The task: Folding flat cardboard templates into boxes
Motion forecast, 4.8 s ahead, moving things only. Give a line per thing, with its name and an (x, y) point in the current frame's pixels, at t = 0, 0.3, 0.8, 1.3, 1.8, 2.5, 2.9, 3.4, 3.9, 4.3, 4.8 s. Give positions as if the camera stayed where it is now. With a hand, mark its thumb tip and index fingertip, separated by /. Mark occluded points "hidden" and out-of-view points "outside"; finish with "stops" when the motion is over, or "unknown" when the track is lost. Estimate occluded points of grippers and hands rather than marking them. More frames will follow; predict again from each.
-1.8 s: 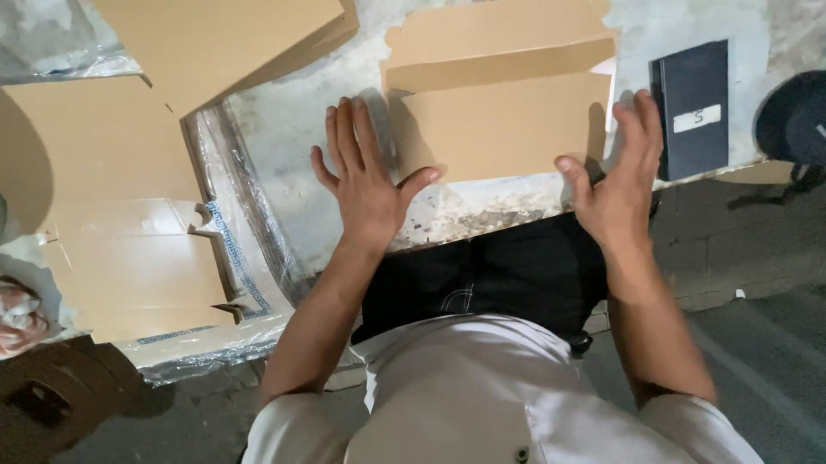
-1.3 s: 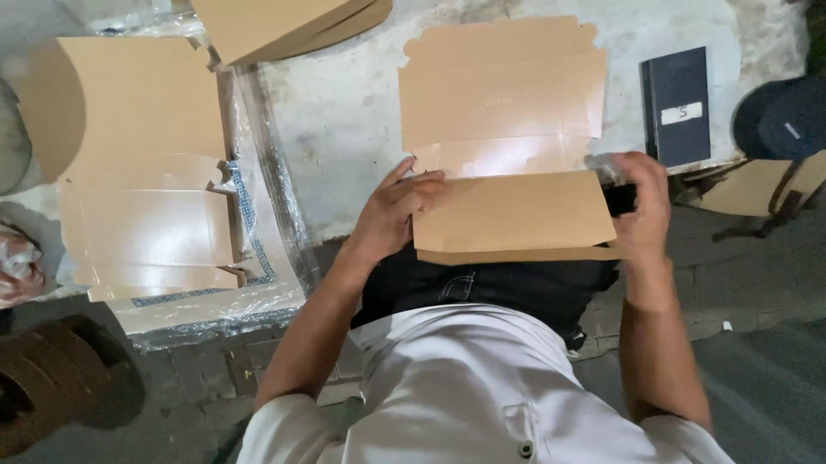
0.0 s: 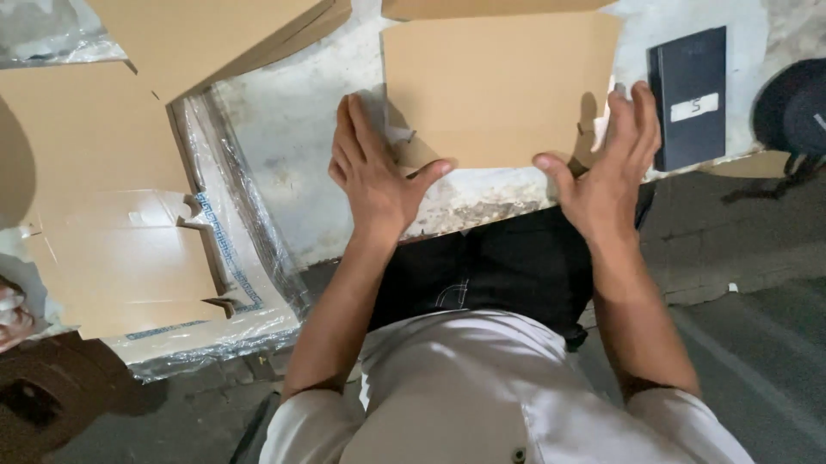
brown cardboard box template: (497, 90) (505, 97) (526, 114) (521, 142) (524, 113) (469, 176) (466, 170) (458, 164) (454, 145) (457, 167) (461, 179)
left hand: (452, 162)/(351, 104) (443, 177)/(401, 145) (432, 225)/(449, 221) (445, 219)/(442, 193) (446, 202)/(435, 195) (385, 174)/(317, 151) (375, 161)/(352, 125) (404, 139)/(406, 117) (405, 141)/(406, 106) (378, 108)/(315, 61) (408, 102)/(379, 50)
right hand: (541, 160)/(616, 94) (581, 174)/(629, 143) (566, 185)/(613, 142) (570, 169)/(636, 120) (571, 167)/(649, 115) (579, 166)/(617, 114) (551, 136)/(557, 119) (506, 125)/(503, 92) (500, 123)/(496, 74) (537, 83)/(591, 9) (524, 104)/(553, 28)

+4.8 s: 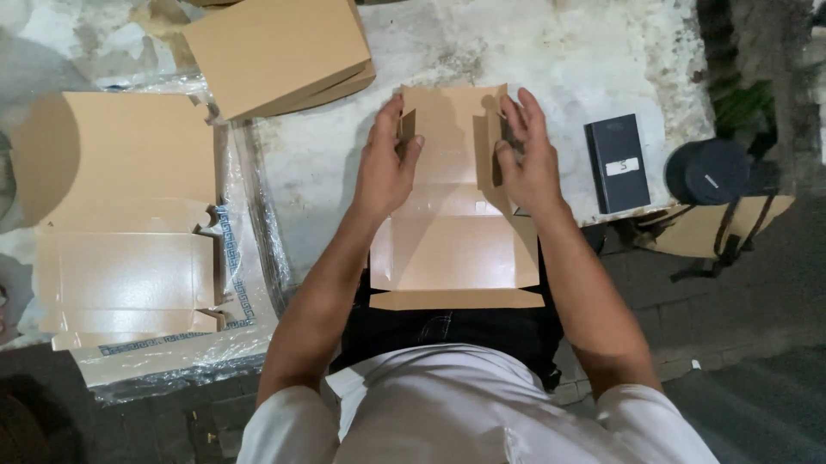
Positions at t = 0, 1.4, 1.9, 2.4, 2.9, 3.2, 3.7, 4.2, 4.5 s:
brown cardboard box template: (454, 200) (451, 145) (446, 147) (455, 168) (420, 211) (399, 203) (397, 203) (372, 192) (360, 198)
left hand: (417, 137)/(399, 98) (417, 90)/(420, 90) (415, 96)/(391, 84) (387, 96)/(388, 88) (419, 105)/(427, 109) (418, 116)/(434, 101) (463, 127)/(469, 123) (450, 142)/(456, 120) (448, 167)/(452, 131)
right hand: (502, 147)/(522, 93) (503, 85)/(500, 80) (503, 81)/(506, 67) (537, 94)/(550, 88) (515, 211)/(530, 186) (488, 232)/(509, 187) (468, 146)/(468, 116) (474, 144)/(454, 110) (496, 127)/(481, 103)

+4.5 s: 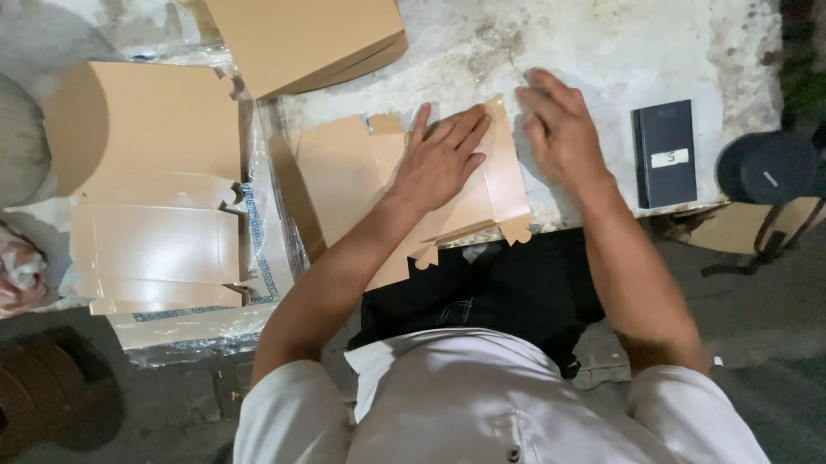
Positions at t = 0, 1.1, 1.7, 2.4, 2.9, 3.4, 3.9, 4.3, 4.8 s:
brown cardboard box template: (387, 187) (451, 164) (460, 157) (491, 171) (514, 135) (528, 135) (520, 151) (510, 159) (499, 161)
left hand: (480, 157)/(487, 118) (526, 226)/(528, 220) (558, 268)/(558, 200) (539, 270)/(545, 255) (446, 211)/(464, 195) (505, 202)/(508, 189) (527, 226)/(528, 215) (511, 228)/(511, 226) (534, 256)/(521, 253)
right hand: (537, 116)/(521, 89) (565, 207)/(569, 201) (571, 193)/(589, 167) (623, 213)/(656, 185) (570, 220)/(581, 196) (500, 260)/(507, 229) (537, 253)/(559, 230) (508, 277)/(527, 244) (524, 281)/(571, 261)

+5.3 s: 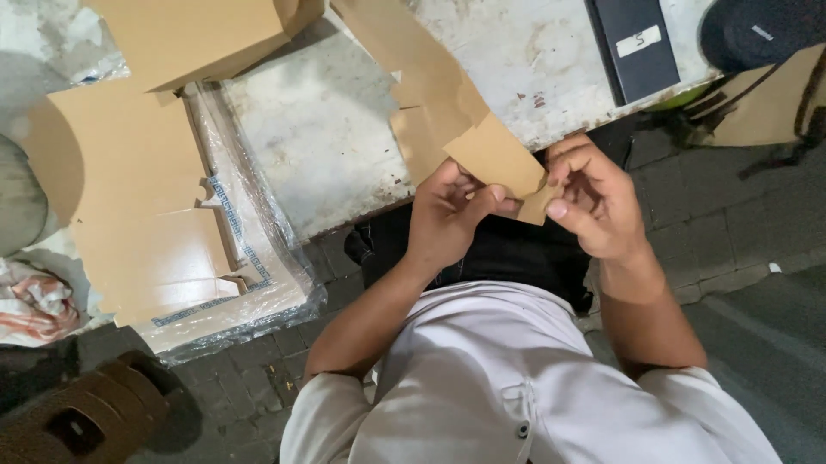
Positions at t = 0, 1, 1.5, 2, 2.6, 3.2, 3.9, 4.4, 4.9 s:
brown cardboard box template: (445, 110) (444, 106) (440, 89) (445, 125) (495, 123) (428, 147) (433, 147) (433, 144) (427, 152)
left hand: (503, 189)/(501, 174) (524, 180)/(524, 167) (517, 192)/(520, 182) (501, 195)/(520, 184) (495, 173)/(504, 150) (466, 177)/(467, 180) (476, 183)/(479, 188) (479, 192)/(476, 204) (455, 181)/(458, 191)
right hand: (544, 205)/(552, 182) (540, 182)/(584, 158) (538, 185)/(557, 163) (590, 173)/(604, 115) (522, 166)/(522, 92) (491, 191)/(482, 191) (491, 190)/(489, 185) (497, 183)/(497, 184) (531, 186)/(506, 159)

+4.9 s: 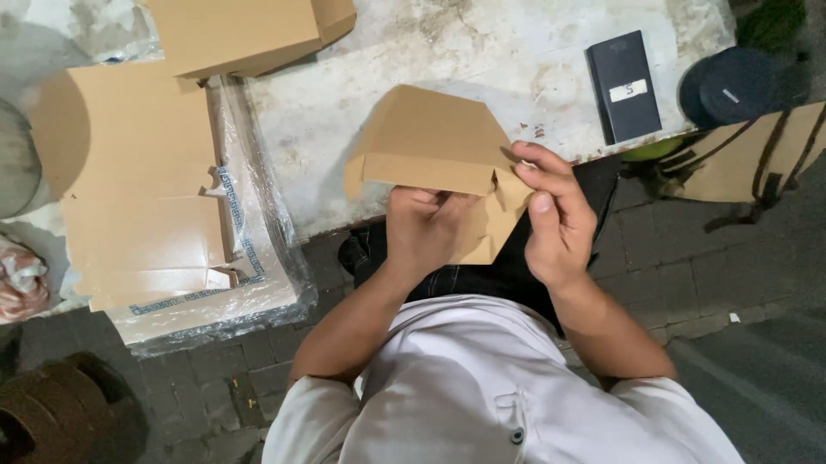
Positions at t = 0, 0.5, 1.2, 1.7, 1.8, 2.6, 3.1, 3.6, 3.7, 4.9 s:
brown cardboard box template: (445, 157) (436, 141) (433, 150) (436, 153) (436, 151) (428, 152) (453, 155) (493, 158) (499, 153) (496, 125)
left hand: (466, 189)/(467, 198) (477, 180)/(470, 202) (483, 174)/(475, 204) (475, 178)/(475, 200) (475, 178)/(478, 203) (477, 172)/(481, 170) (488, 164)/(489, 169) (497, 240)/(501, 136) (501, 230)/(503, 137) (486, 189)/(477, 168)
right hand: (540, 192)/(518, 169) (513, 181)/(522, 170) (503, 181)/(517, 172) (491, 186)/(509, 179) (485, 190)/(508, 180) (495, 189)/(483, 152) (479, 241)/(500, 154) (528, 156)/(536, 116) (547, 141)/(552, 108) (550, 160)/(572, 120)

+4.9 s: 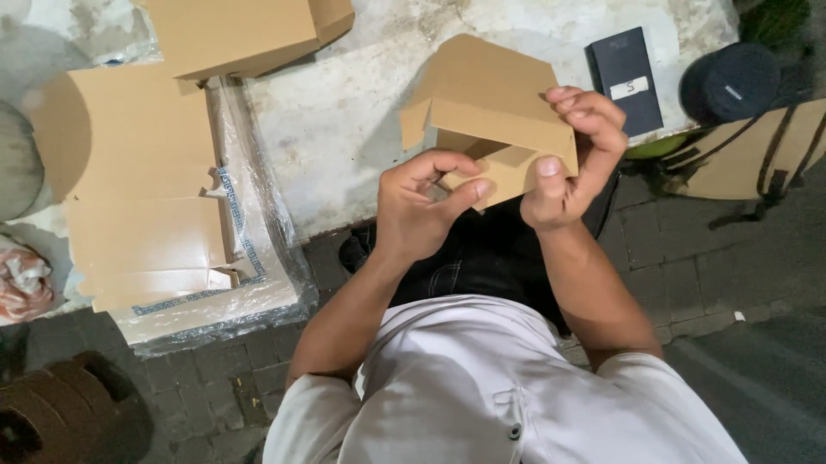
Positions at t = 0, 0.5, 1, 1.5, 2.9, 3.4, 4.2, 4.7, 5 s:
brown cardboard box template: (493, 122) (493, 124) (494, 139) (513, 121) (529, 85) (480, 66) (435, 106) (419, 144) (414, 152)
left hand: (484, 187)/(475, 166) (469, 160)/(478, 150) (476, 158)/(469, 152) (489, 207)/(463, 143) (532, 185)/(471, 87) (466, 151)/(412, 85) (466, 180)/(474, 173) (477, 167)/(486, 162) (473, 162)/(479, 167)
right hand: (547, 157)/(570, 117) (546, 151)/(571, 105) (538, 142)/(549, 85) (581, 123)/(600, 74) (611, 97)/(603, 87) (564, 88)/(560, 75) (529, 151)/(532, 142) (490, 167)/(499, 150) (490, 165)/(489, 155)

